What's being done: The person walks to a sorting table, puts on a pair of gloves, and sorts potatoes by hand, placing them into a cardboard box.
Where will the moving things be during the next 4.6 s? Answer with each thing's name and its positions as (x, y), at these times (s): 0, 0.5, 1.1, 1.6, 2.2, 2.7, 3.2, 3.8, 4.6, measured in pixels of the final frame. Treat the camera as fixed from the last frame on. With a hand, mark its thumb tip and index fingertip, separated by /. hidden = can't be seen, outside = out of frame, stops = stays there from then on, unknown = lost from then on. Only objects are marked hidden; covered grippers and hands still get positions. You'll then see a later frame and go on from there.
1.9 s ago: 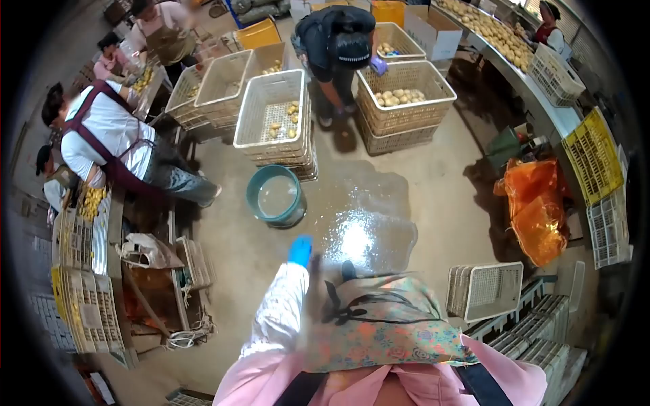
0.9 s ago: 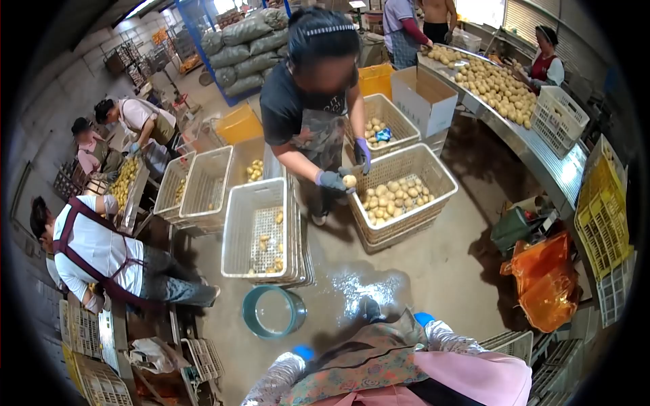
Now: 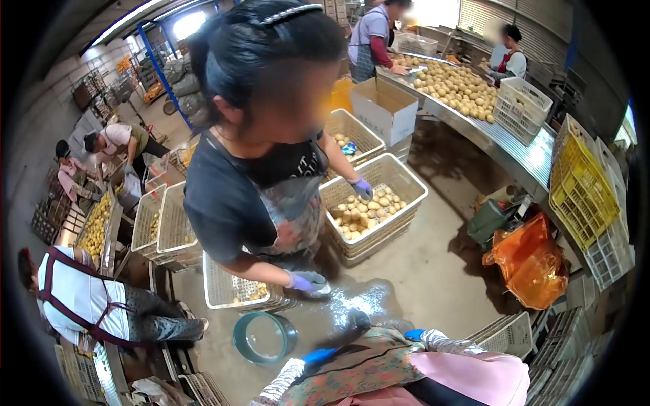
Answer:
left hand: (332, 358)/(338, 353) (338, 345)/(334, 348) (341, 324)/(337, 324) (333, 275)/(330, 278) (276, 229)/(274, 235) (249, 186)/(249, 192) (249, 152)/(248, 157) (228, 146)/(226, 150) (228, 118)/(227, 121)
right hand: (402, 339)/(399, 335) (418, 326)/(412, 320) unknown

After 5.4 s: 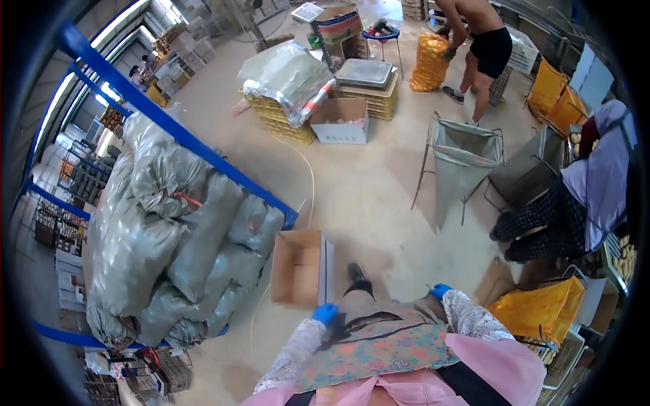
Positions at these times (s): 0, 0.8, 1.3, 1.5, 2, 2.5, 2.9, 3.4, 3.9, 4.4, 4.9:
light purple work glove: hidden (353, 130) (353, 130) (353, 130) (353, 139) (347, 116) (352, 123) (345, 104) (351, 62) (388, 60) (428, 63)
light purple work glove: hidden (361, 127) (361, 127) (361, 127) (361, 127) (361, 127) (357, 119) (351, 108) (358, 69) (404, 81) (424, 76)
left hand: (337, 307)/(334, 308) (321, 168)/(318, 174) (332, 139)/(330, 137) (327, 130)/(325, 128) (321, 122)/(321, 119) (324, 125)/(325, 124) (322, 128)/(323, 125) (324, 121)/(326, 118) (345, 66)/(350, 69) (386, 59)/(385, 61) (430, 63)/(435, 62)
right hand: (427, 292)/(429, 290) (391, 175)/(392, 178) (351, 118)/(352, 117) (351, 125)/(355, 121) (353, 137)/(354, 139) (344, 118)/(344, 119) (355, 120)/(357, 123) (346, 109)/(344, 107) (350, 68)/(354, 66) (399, 75)/(402, 77) (433, 66)/(431, 68)

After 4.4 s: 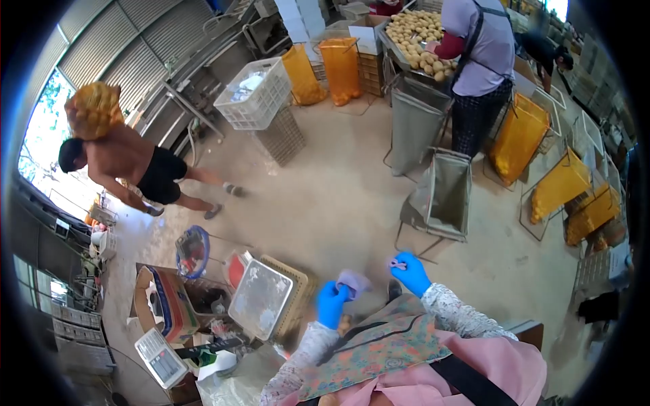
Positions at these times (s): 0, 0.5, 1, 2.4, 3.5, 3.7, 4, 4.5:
light purple work glove: (352, 283) (368, 217) (331, 132) (365, 37) (400, 29) (403, 30) (401, 33) (401, 21)
light purple work glove: (397, 265) (390, 231) (341, 150) hidden hidden hidden hidden hidden
left hand: (346, 286)/(345, 287) (362, 215)/(360, 206) (327, 137)/(325, 131) (360, 45)/(363, 42) (395, 31)/(399, 31) (394, 38)/(398, 39) (399, 44)/(406, 45) (406, 24)/(414, 29)
right hand: (390, 271)/(393, 267) (371, 212)/(368, 216) (336, 135)/(337, 137) (361, 50)/(369, 51) (404, 32)/(401, 33) (402, 29)/(401, 32) (393, 24)/(393, 28) (386, 20)/(388, 24)

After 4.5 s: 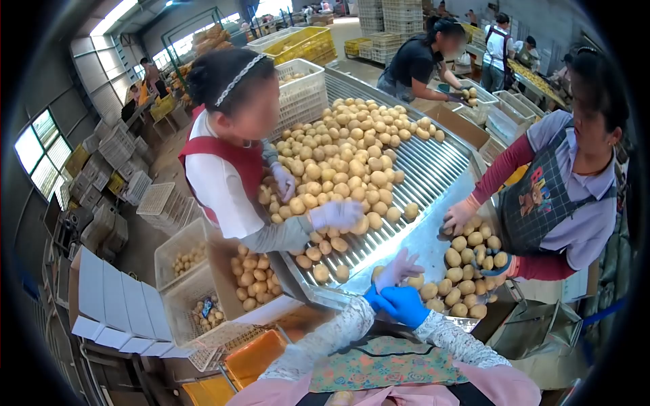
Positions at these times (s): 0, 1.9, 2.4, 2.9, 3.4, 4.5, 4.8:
light purple work glove: (397, 271) (380, 254) (374, 248) (374, 283) (373, 303) (365, 296) (370, 297)
light purple work glove: hidden hidden (379, 311) (407, 278) (394, 291) (392, 276) (409, 251)
left hand: (411, 265)/(414, 254) (386, 235)/(400, 232) (384, 224)/(394, 226) (401, 272)/(399, 274) (403, 290)/(392, 304) (393, 288)/(385, 289) (396, 289)/(385, 295)
right hand: (374, 302)/(383, 304) (377, 285)/(375, 285) (381, 289)/(384, 286) (415, 263)/(409, 260) (400, 287)/(394, 286) (399, 284)/(392, 289) (399, 274)/(398, 265)

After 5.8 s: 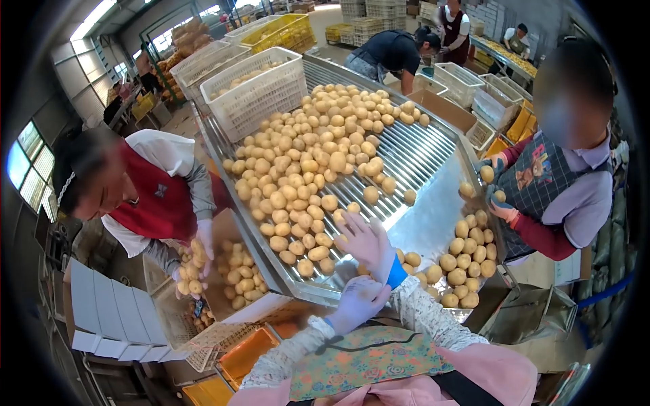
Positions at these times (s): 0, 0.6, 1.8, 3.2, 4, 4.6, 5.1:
light purple work glove: (360, 301) (350, 299) (357, 305) (347, 287) (354, 298) (363, 311) (338, 320)
light purple work glove: (368, 244) (362, 233) (383, 235) (368, 263) (361, 274) (383, 258) (382, 306)
left hand: (387, 289)/(376, 295) (382, 289)/(370, 294) (375, 279)/(378, 269) (376, 276)/(378, 267) (379, 285)/(384, 279) (389, 290)/(388, 301) (366, 302)/(377, 284)
right hand: (363, 230)/(346, 216) (364, 206)/(344, 197) (399, 228)/(380, 201) (358, 252)/(344, 251) (349, 269)/(343, 263) (382, 237)/(367, 226) (358, 322)/(341, 300)

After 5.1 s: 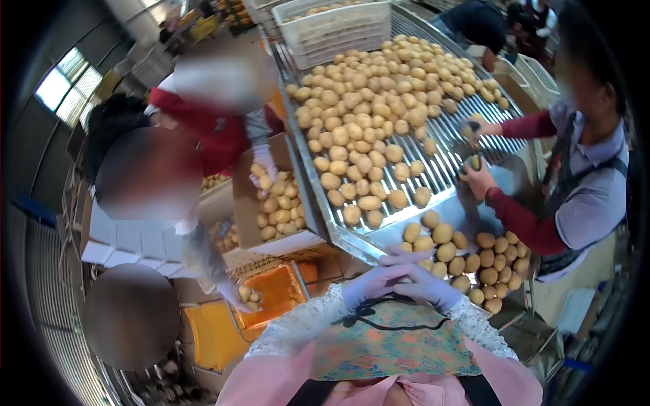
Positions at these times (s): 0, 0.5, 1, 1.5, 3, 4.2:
light purple work glove: (374, 282) (384, 263) (353, 241) (352, 242) (352, 213) (346, 219)
light purple work glove: (425, 282) (440, 284) (464, 283) (495, 307) (447, 277) (447, 278)
left hand: (410, 273)/(424, 257) (412, 271)/(408, 243) (373, 243)/(367, 218) (373, 242)/(368, 219) (392, 212)/(378, 205) (404, 231)/(391, 209)
right hand: (395, 292)/(385, 263) (417, 284)/(415, 260) (446, 274)/(464, 256) (485, 290)/(505, 282) (425, 271)/(432, 256) (425, 273)/(431, 257)

